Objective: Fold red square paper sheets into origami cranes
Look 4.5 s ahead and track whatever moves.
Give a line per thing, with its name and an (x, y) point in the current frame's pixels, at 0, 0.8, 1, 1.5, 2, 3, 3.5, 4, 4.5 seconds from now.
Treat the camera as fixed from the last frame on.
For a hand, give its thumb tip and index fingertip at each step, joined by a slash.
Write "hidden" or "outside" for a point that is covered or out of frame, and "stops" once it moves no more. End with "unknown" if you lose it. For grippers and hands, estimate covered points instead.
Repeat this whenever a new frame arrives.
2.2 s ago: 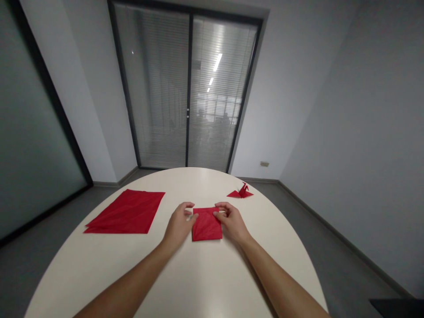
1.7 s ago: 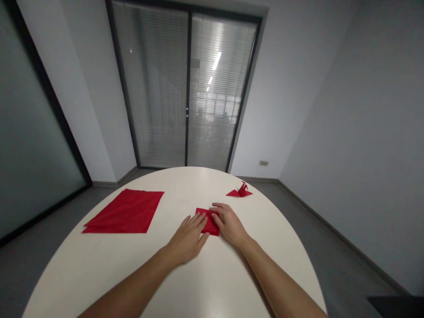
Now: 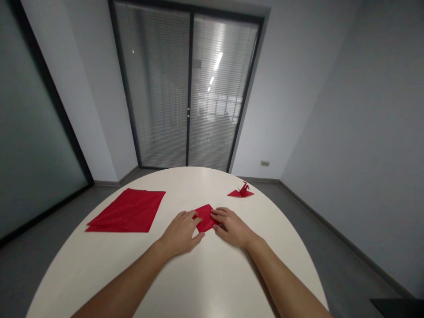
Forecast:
left hand: (203, 233)/(204, 222) (197, 230)/(206, 224) (200, 229)/(205, 227) (200, 228)/(202, 230) (200, 225)/(201, 229) (205, 230)/(211, 227) (201, 229)/(211, 226) (197, 231)/(205, 220) (197, 220)/(200, 220)
right hand: (215, 226)/(207, 216) (217, 225)/(210, 222) (217, 227)/(211, 223) (219, 220)/(214, 222) (217, 220)/(214, 220) (213, 223)/(206, 217) (211, 228)/(207, 216) (211, 230)/(206, 216) (211, 226)/(206, 223)

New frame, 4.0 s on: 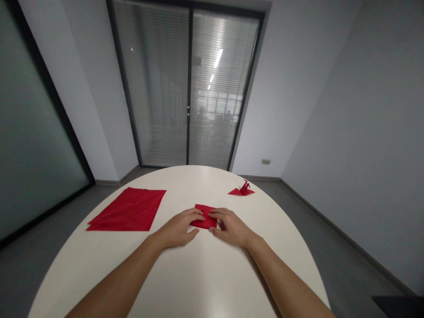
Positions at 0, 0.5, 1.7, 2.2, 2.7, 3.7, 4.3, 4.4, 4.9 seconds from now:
left hand: (197, 229)/(206, 219) (197, 219)/(200, 219) (202, 223)/(205, 216) (204, 231)/(207, 217) (204, 233)/(209, 218) (203, 232)/(206, 208) (203, 222)/(202, 201) (202, 217)/(200, 200) (199, 222)/(200, 200)
right hand: (212, 229)/(207, 214) (212, 225)/(207, 222) (213, 227)/(202, 222) (208, 229)/(206, 212) (209, 223)/(207, 212) (218, 221)/(211, 214) (221, 221)/(216, 220) (221, 220)/(217, 219) (220, 215)/(219, 216)

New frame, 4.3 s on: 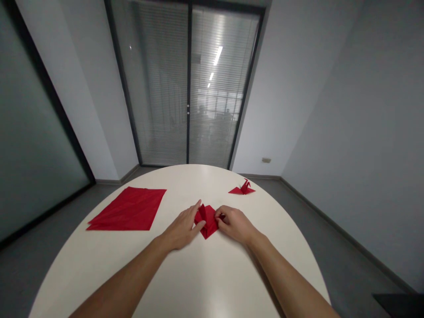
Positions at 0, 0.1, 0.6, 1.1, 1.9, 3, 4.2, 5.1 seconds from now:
partly folded red paper sheet: (207, 222) (207, 222) (207, 221) (209, 220) (208, 225) (212, 223) (213, 226) (206, 234)
left hand: (203, 222)/(202, 201) (201, 217)/(199, 199) (198, 222)/(199, 200) (199, 209)/(200, 205) (200, 212)/(202, 210) (206, 219)/(209, 208) (207, 219)/(210, 213) (202, 218)/(208, 221)
right hand: (221, 221)/(216, 219) (221, 220)/(217, 219) (220, 215)/(218, 216) (219, 211)/(221, 213) (216, 211)/(215, 211) (227, 209)/(220, 207) (222, 213)/(220, 207) (218, 223)/(210, 212)

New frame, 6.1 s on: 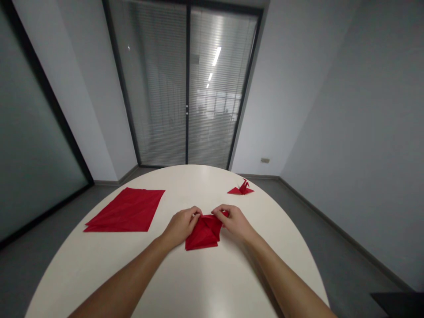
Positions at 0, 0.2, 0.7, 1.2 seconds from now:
right hand: (215, 212)/(212, 215) (218, 221)/(210, 214) (218, 214)/(214, 216) (221, 214)/(209, 209)

